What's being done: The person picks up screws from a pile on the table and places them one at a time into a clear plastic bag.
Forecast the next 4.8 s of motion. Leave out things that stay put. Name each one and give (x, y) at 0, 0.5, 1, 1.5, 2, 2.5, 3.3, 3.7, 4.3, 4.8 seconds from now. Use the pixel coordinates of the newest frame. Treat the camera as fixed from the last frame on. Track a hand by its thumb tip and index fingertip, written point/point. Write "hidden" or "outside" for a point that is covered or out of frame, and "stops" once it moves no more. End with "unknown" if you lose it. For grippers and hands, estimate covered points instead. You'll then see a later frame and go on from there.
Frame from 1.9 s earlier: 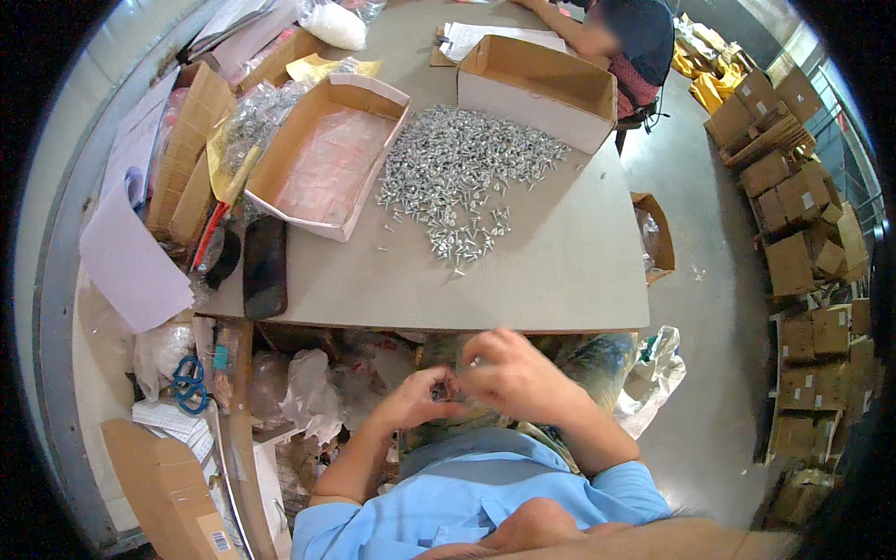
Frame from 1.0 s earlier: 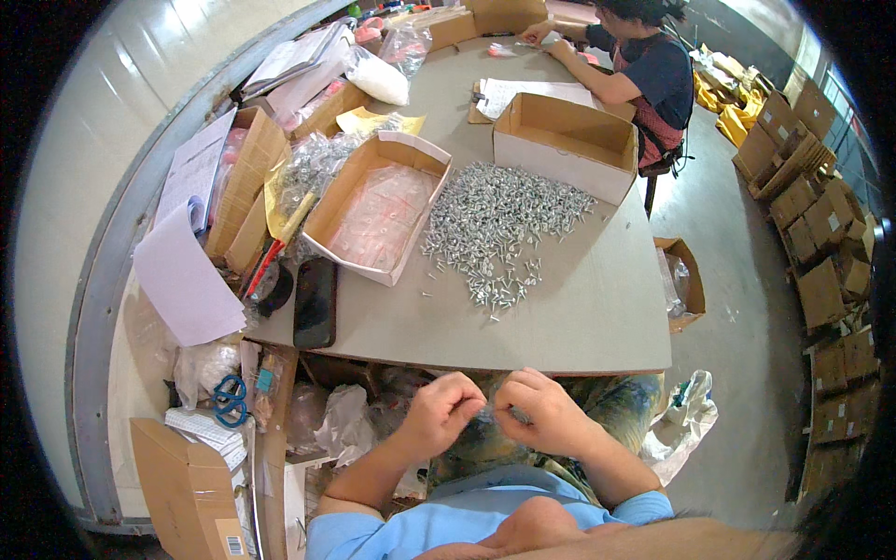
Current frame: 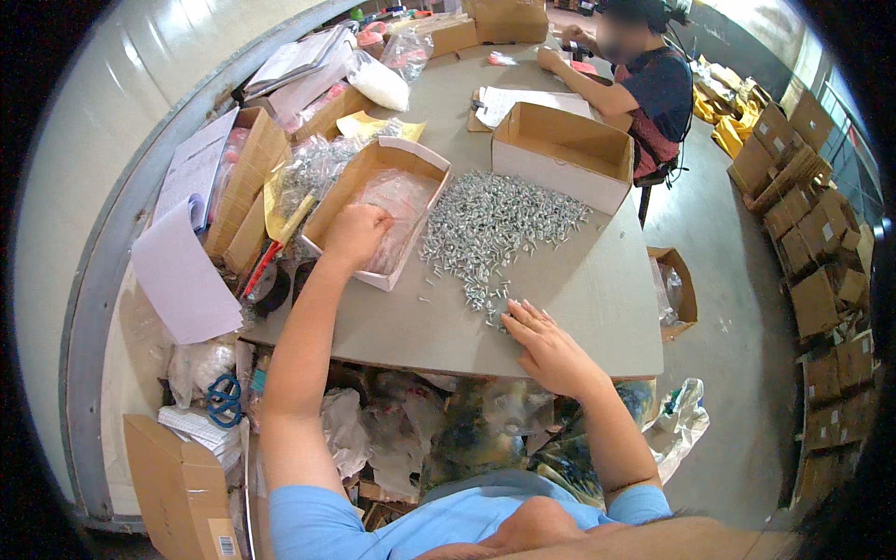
clear plastic funnel: (517, 410) (517, 410) (517, 410) (525, 411) (525, 409) (528, 411) (533, 414) (538, 412) (528, 413) (513, 412)
small clear zip bag: (391, 223) (413, 315) (462, 436) (518, 439) (518, 437) (520, 437) (521, 437) (522, 435) (521, 436) (511, 436)
small bunch of silver screws: (501, 312) (518, 334) (520, 333) (521, 336) (517, 333) (510, 332) (509, 351) hidden hidden hidden
left hand: (385, 225)/(383, 222) (411, 309)/(407, 304) (471, 438)/(463, 438) (540, 446)/(538, 429) (542, 446)/(538, 430) (542, 445)/(541, 430) (541, 445)/(542, 431) (543, 442)/(542, 430) (542, 441)/(540, 427) (526, 441)/(519, 429)
right hand: (528, 352)/(506, 315) (548, 357)/(546, 314) (538, 334)/(531, 312) (551, 342)/(552, 331) (529, 345)/(534, 328) (528, 349)/(528, 336) (501, 359)/(500, 342) (496, 331)/(496, 315) (519, 390)/(521, 379) (517, 391)/(517, 382)

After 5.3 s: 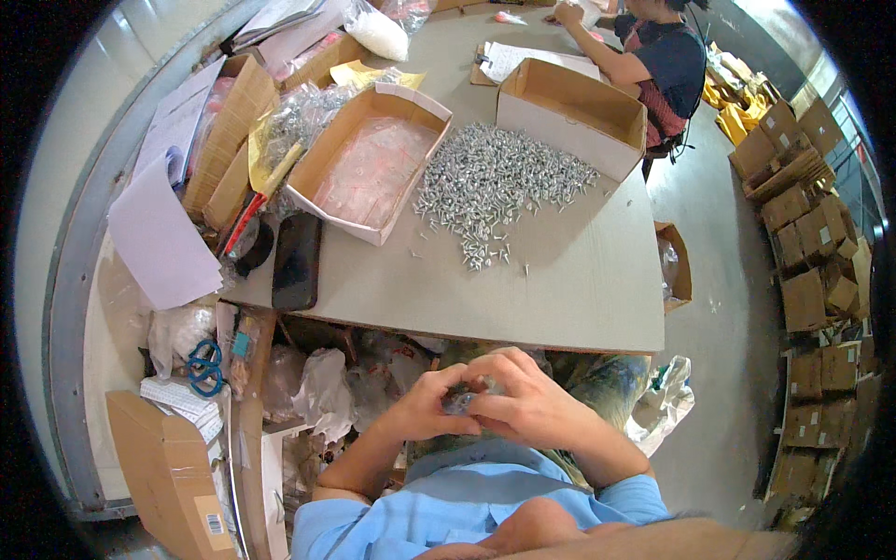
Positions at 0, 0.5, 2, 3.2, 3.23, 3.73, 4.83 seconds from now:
clear plastic funnel: (479, 388) (515, 386) (518, 375) stops
small clear zip bag: (459, 400) (484, 385) hidden hidden hidden hidden hidden
small clear zip bag: hidden hidden (400, 183) hidden hidden (514, 408) (513, 404)
small bunch of silver screws: hidden hidden (523, 251) (528, 297) stops
left hand: (481, 427)/(483, 392) (483, 383)/(476, 378) (406, 202)/(414, 191) (521, 417)/(521, 394) (523, 420)/(521, 394) (529, 423)/(532, 397) (534, 416)/(533, 397)
right hand: (485, 425)/(482, 412) (494, 388)/(498, 378) (504, 311)/(529, 250) (544, 312)/(546, 287) (544, 310)/(547, 287) (545, 328)/(548, 319) (532, 307)/(529, 287)

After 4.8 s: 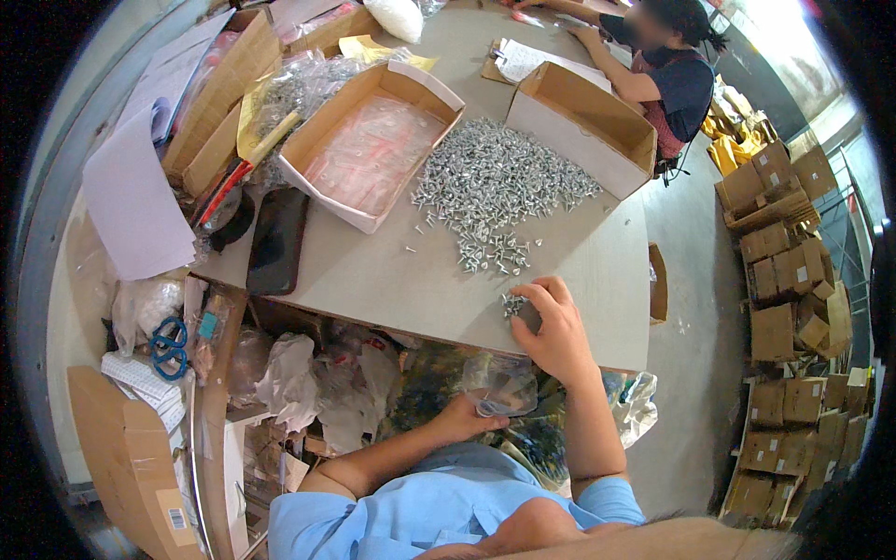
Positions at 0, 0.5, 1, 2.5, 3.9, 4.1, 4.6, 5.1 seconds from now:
small clear zip bag: (489, 410) (487, 411) (488, 411) (480, 395) (473, 403) (394, 247) hidden hidden
left hand: (509, 425)/(509, 405) (509, 426)/(509, 407) (507, 425)/(509, 407) (501, 407)/(496, 396) (465, 392)/(463, 388) (364, 233)/(357, 242) (409, 131)/(404, 121) (373, 128)/(372, 125)
right hand: (522, 317)/(521, 296) (524, 349)/(522, 331) (506, 320)/(509, 301) (519, 362)/(522, 354) (492, 406)/(498, 398) (515, 374)/(526, 369) (508, 298)/(527, 240) (489, 337)/(501, 276)

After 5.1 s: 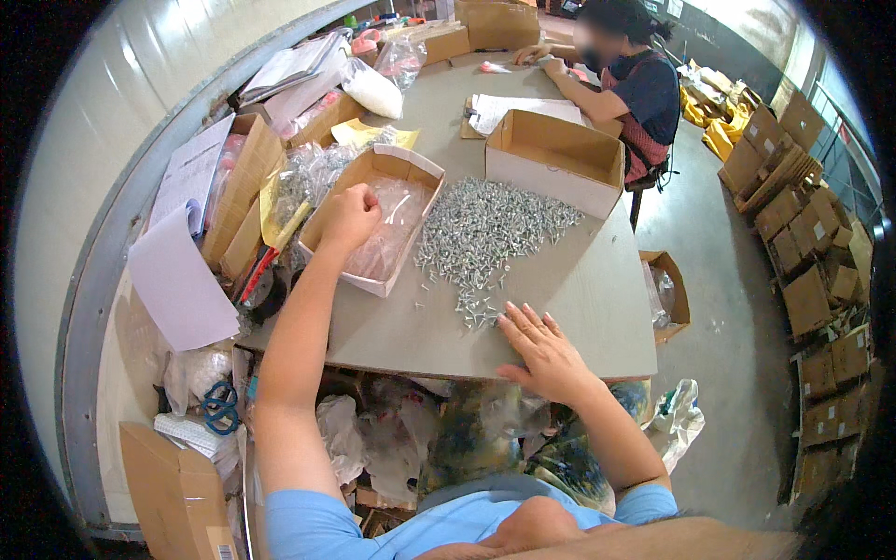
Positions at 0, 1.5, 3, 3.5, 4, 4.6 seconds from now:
clear plastic funnel: (518, 416) (522, 417) (533, 417) (538, 416) (543, 417) (520, 413)
small clear zip bag: (388, 207) (513, 440) (517, 441) (518, 440) (523, 438) (515, 428)
small bunch of silver screws: (490, 316) (515, 337) (501, 321) (508, 325) hidden hidden
left hand: (374, 206)/(373, 203) (532, 454)/(528, 431) (539, 449)/(535, 437) (538, 447)/(540, 432) (541, 450)/(541, 434) (538, 432)/(532, 423)
right hand: (502, 369)/(503, 314) (538, 355)/(535, 333) (513, 354)/(518, 341) (503, 333)/(507, 322) (500, 308)/(505, 292) (521, 390)/(522, 382)

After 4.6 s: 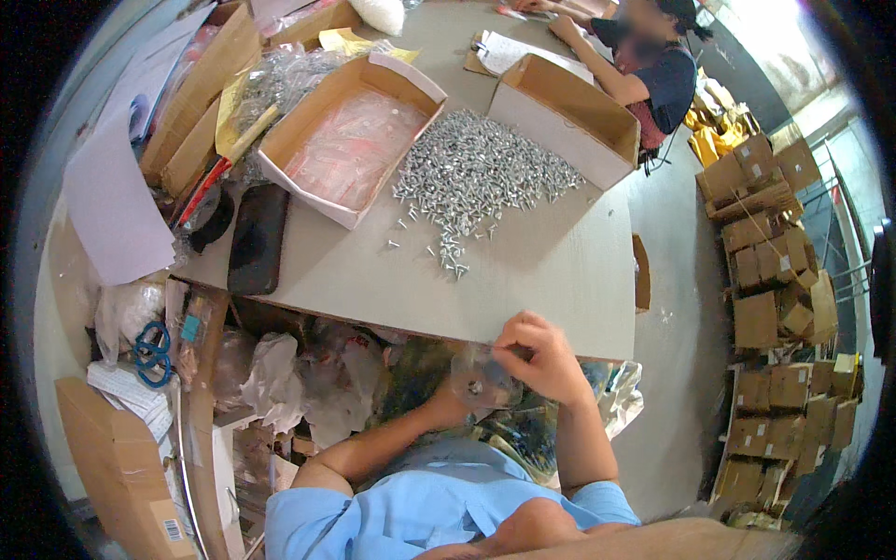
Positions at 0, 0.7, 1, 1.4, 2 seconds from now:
small clear zip bag: (475, 392) (461, 399) (451, 403) (467, 395) (470, 393)
left hand: (499, 400)/(493, 389) (446, 438)/(450, 410) (467, 428)/(469, 387) (461, 388)/(457, 378) (471, 378)/(457, 375)
right hand: (498, 358)/(501, 349) (450, 434)/(439, 420) (469, 430)/(470, 418) (477, 402)/(483, 390) (480, 392)/(487, 381)

